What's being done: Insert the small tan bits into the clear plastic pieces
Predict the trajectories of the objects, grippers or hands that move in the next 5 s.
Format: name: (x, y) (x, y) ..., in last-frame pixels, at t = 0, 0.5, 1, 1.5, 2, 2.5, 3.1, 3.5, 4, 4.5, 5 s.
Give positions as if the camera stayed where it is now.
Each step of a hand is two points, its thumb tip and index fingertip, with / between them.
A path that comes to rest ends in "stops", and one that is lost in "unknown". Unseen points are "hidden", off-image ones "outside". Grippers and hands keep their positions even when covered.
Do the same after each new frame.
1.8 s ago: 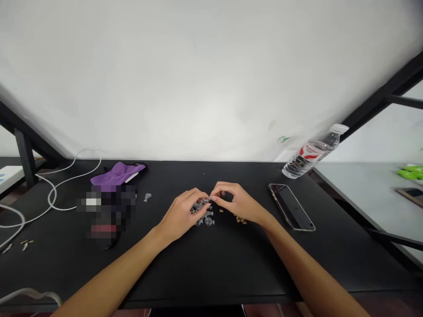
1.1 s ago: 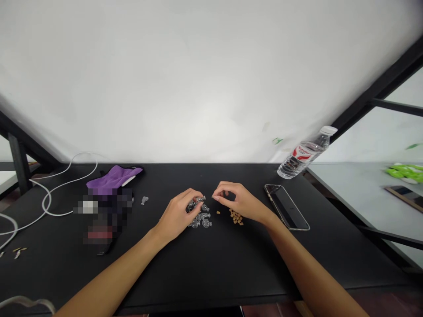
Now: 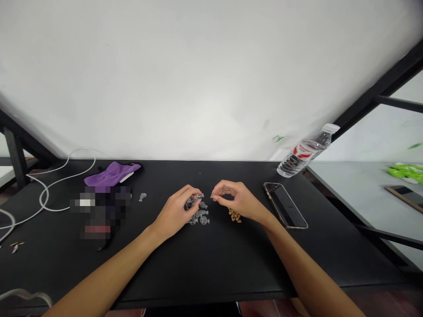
clear plastic piece: (198, 196) (199, 199) (199, 199) (201, 199) (202, 199) (204, 201) (209, 198) (211, 198) (213, 192) stops
small tan bit: hidden hidden hidden hidden hidden hidden hidden hidden (227, 203) (228, 203) (224, 194)
left hand: (199, 200)/(203, 197) (202, 203)/(206, 198) (202, 203)/(207, 199) (201, 203)/(204, 203) (202, 202)/(206, 201) (203, 204)/(208, 200) (204, 207)/(207, 203) (204, 207)/(208, 205) (204, 208)/(208, 207) (205, 207)/(210, 203) (198, 201)/(207, 197)
right hand: (213, 199)/(213, 196) (210, 200)/(208, 198) (209, 198)/(207, 199) (208, 197)/(207, 200) (209, 196)/(207, 200) (208, 200)/(206, 197) (212, 197)/(213, 198) (213, 198)/(212, 198) (218, 192)/(218, 194) (227, 203)/(231, 203) (225, 194)/(225, 196)

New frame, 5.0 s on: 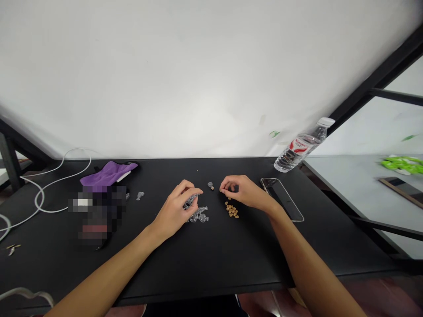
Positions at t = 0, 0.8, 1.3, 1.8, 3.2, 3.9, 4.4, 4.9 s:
clear plastic piece: (195, 195) (194, 190) (196, 193) (198, 194) (209, 185) stops
small tan bit: (221, 190) (207, 190) (203, 193) (203, 194) (214, 184) hidden hidden (212, 190)
left hand: (195, 198)/(204, 194) (194, 195)/(200, 185) (197, 197)/(203, 190) (200, 197)/(202, 195) (195, 195)/(201, 189) (195, 197)/(202, 195) (194, 194)/(201, 194) (189, 189)/(196, 183)
right hand: (223, 190)/(222, 192) (208, 191)/(205, 190) (205, 196)/(204, 194) (206, 194)/(204, 193) (215, 183)/(216, 184) (210, 192)/(214, 193) (211, 191)/(215, 191) (224, 192)/(227, 194)

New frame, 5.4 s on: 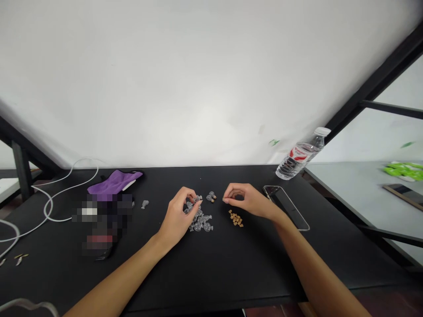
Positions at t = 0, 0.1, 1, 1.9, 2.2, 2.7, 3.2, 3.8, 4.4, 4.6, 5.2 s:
clear plastic piece: (198, 199) (200, 201) (204, 212) (205, 211) (204, 209) (204, 207) (204, 203) (204, 204) (216, 188) (217, 191) (215, 194)
small tan bit: (223, 200) (212, 198) (209, 210) (209, 210) (208, 208) (209, 208) (208, 204) (208, 204) (219, 188) (221, 191) (218, 196)
left hand: (198, 200)/(197, 200) (202, 204)/(199, 203) (209, 216)/(200, 215) (207, 216)/(200, 217) (207, 213)/(200, 215) (205, 213)/(202, 215) (203, 207)/(205, 204) (204, 207)/(204, 205) (206, 211)/(207, 210) (210, 219)/(211, 215) (207, 218)/(210, 213)
right hand: (222, 199)/(225, 199) (216, 200)/(217, 199) (212, 212)/(213, 211) (210, 210)/(212, 211) (209, 209)/(209, 206) (208, 208)/(210, 208) (209, 207)/(211, 203) (209, 207)/(210, 205) (221, 188)/(222, 190) (222, 191)/(224, 194) (220, 196)/(223, 198)

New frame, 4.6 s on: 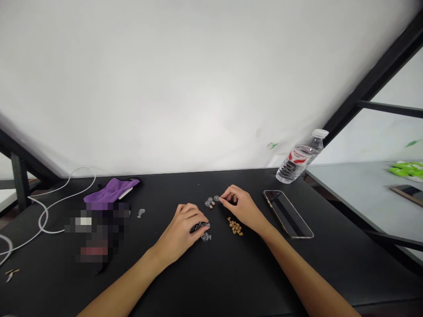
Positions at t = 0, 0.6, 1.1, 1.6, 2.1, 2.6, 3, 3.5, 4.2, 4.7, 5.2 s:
clear plastic piece: hidden (206, 224) (207, 219) (203, 216) (203, 214) (203, 213) (204, 213) (204, 213) (207, 215) (206, 213) (203, 213)
small tan bit: hidden hidden hidden hidden (228, 218) (224, 209) (213, 213) (209, 212) stops
left hand: (209, 228)/(210, 224) (206, 227)/(209, 222) (206, 225)/(210, 220) (203, 220)/(207, 217) (200, 217)/(206, 216) (200, 216)/(205, 215) (201, 216)/(205, 214) (203, 217)/(205, 213) (206, 220)/(205, 216) (205, 219)/(204, 215) (202, 216)/(200, 212)
right hand: (221, 198)/(224, 201) (220, 204)/(222, 205) (211, 222)/(211, 221) (217, 212)/(219, 216) (226, 218)/(230, 219) (224, 210)/(224, 211) (216, 213)/(216, 211) (212, 214)/(211, 212) stops

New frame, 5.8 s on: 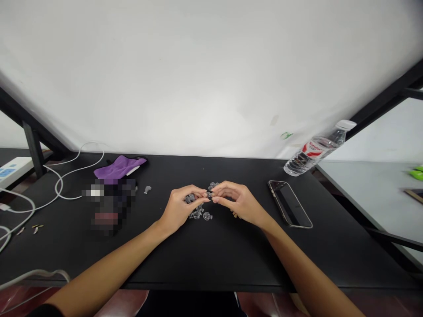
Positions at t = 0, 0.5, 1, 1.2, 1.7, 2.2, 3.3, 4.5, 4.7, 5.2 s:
clear plastic piece: (209, 195) (220, 185) (215, 190) (214, 189) hidden hidden hidden hidden hidden hidden
small tan bit: (213, 195) (224, 184) hidden hidden hidden hidden hidden hidden hidden hidden
clear plastic piece: hidden hidden hidden hidden (200, 195) (202, 192) (209, 200) (224, 180) (228, 184) (222, 188)
small tan bit: hidden hidden hidden hidden (232, 210) (224, 195) (213, 201) (228, 181) (232, 184) (225, 192)
left hand: (209, 199)/(207, 195) (201, 196)/(205, 196) (202, 201)/(205, 202) (201, 202)/(206, 201) (204, 198)/(204, 196) (204, 195)/(206, 191) (211, 202)/(209, 201) (199, 193)/(203, 194) (200, 197)/(203, 197) (203, 201)/(205, 197)
right hand: (213, 200)/(212, 194) (224, 184)/(224, 183) (215, 193)/(214, 194) (220, 191)/(219, 191) (233, 210)/(234, 209) (225, 196)/(226, 195) (212, 203)/(217, 201) (228, 183)/(231, 185) (231, 183)/(234, 186) (224, 193)/(228, 193)

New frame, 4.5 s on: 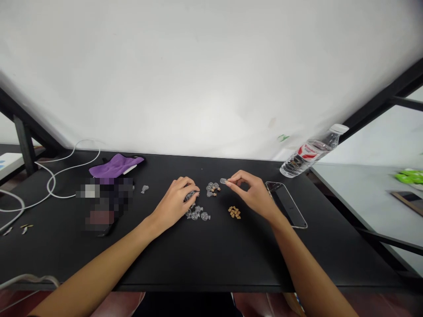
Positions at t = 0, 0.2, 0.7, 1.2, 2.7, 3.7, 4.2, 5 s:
small tan bit: (227, 181) (230, 184) (223, 193) (224, 192) hidden hidden hidden hidden
clear plastic piece: hidden hidden hidden (197, 189) (194, 187) (204, 193) (207, 197) (208, 198)
small tan bit: hidden hidden hidden hidden (224, 196) (215, 193) (213, 197) (213, 196)
left hand: (197, 193)/(201, 194) (199, 197)/(201, 197) (201, 201)/(203, 197) (199, 193)/(204, 189) (194, 189)/(202, 187) (201, 196)/(208, 193) (207, 201)/(213, 198) (207, 203)/(214, 198)
right hand: (227, 183)/(230, 185) (230, 184)/(232, 187) (222, 193)/(227, 194) (229, 197)/(231, 200) (225, 197)/(225, 195) (218, 194)/(218, 192) (215, 198)/(215, 194) (215, 196)/(214, 198)

